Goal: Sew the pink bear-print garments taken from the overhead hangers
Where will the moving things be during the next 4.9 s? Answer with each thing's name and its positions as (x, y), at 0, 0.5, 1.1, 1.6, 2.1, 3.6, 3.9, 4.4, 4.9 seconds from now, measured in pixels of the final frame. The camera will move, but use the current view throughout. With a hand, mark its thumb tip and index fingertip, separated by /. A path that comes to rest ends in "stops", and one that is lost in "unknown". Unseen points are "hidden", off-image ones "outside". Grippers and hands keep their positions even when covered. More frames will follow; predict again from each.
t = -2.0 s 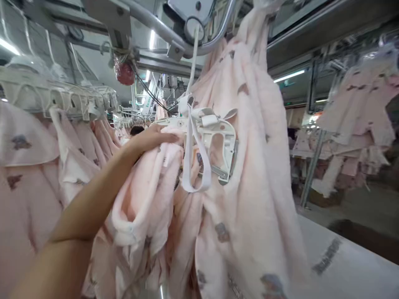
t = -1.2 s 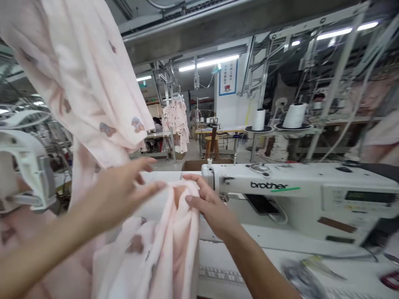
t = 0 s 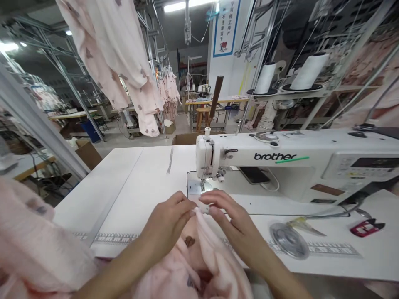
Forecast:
pink bear-print fleece garment: (190, 266) (203, 261) (193, 252) (204, 239) (194, 239) (198, 234) (197, 236) (194, 237) (198, 239)
left hand: (189, 209)/(197, 212) (193, 222)/(202, 226) (186, 213)/(191, 213) (204, 197)/(200, 201) (200, 188)/(200, 191) (198, 183)/(199, 186) (197, 182)/(199, 185) (200, 182)/(200, 183) (198, 181)/(199, 181)
right hand: (209, 208)/(201, 211) (199, 214)/(206, 220) (198, 226)/(199, 223) (209, 199)/(210, 206) (210, 189)/(209, 192) (214, 186)/(213, 188) stops

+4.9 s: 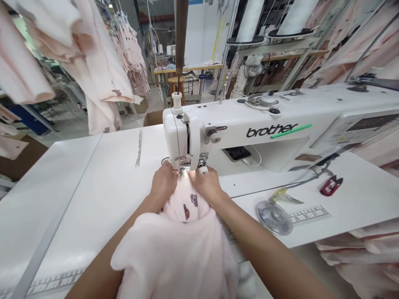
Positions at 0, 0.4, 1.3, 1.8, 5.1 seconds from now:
pink bear-print fleece garment: (181, 241) (181, 239) (180, 231) (180, 234) hidden

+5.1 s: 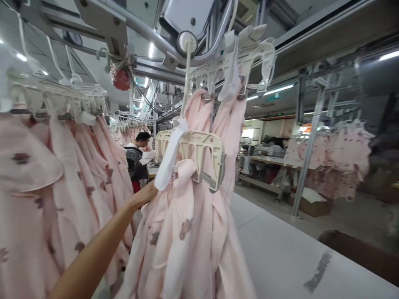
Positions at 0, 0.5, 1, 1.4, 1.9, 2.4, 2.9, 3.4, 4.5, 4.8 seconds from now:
pink bear-print fleece garment: (181, 237) (179, 243) (213, 242) outside outside hidden hidden hidden outside outside
left hand: (163, 173)/(161, 171) (171, 182)/(167, 180) (304, 148)/(294, 137) (346, 224)/(311, 211) outside outside unknown

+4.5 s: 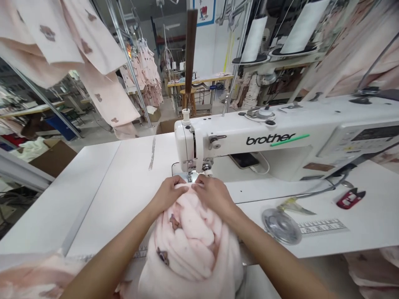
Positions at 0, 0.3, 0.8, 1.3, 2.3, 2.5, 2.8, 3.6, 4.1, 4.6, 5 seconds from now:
pink bear-print fleece garment: (190, 245) (191, 239) (191, 239) (193, 226) (190, 240) (189, 237) (189, 236) (192, 232) (191, 234) (192, 237) (192, 237)
left hand: (188, 186)/(185, 189) (185, 181)/(185, 183) (186, 179)/(188, 180) (185, 179)/(185, 179) (183, 177)/(185, 177) (183, 176)/(184, 177) (184, 176)/(184, 177) (183, 178)/(186, 178) (183, 177)/(187, 177) stops
right hand: (196, 185)/(197, 188) (197, 180)/(197, 182) (201, 180)/(199, 181) (200, 179)/(199, 183) (198, 176)/(197, 177) stops

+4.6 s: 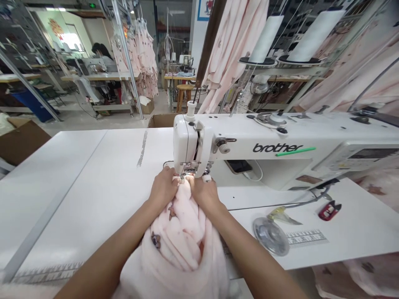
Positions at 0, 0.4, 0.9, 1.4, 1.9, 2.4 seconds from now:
pink bear-print fleece garment: (180, 245) (180, 245) (181, 239) stops
right hand: (191, 177)/(190, 180) (191, 176)/(190, 179) (192, 176)/(190, 179) (192, 174)/(190, 176) (193, 176)/(193, 172) (192, 176)/(193, 172)

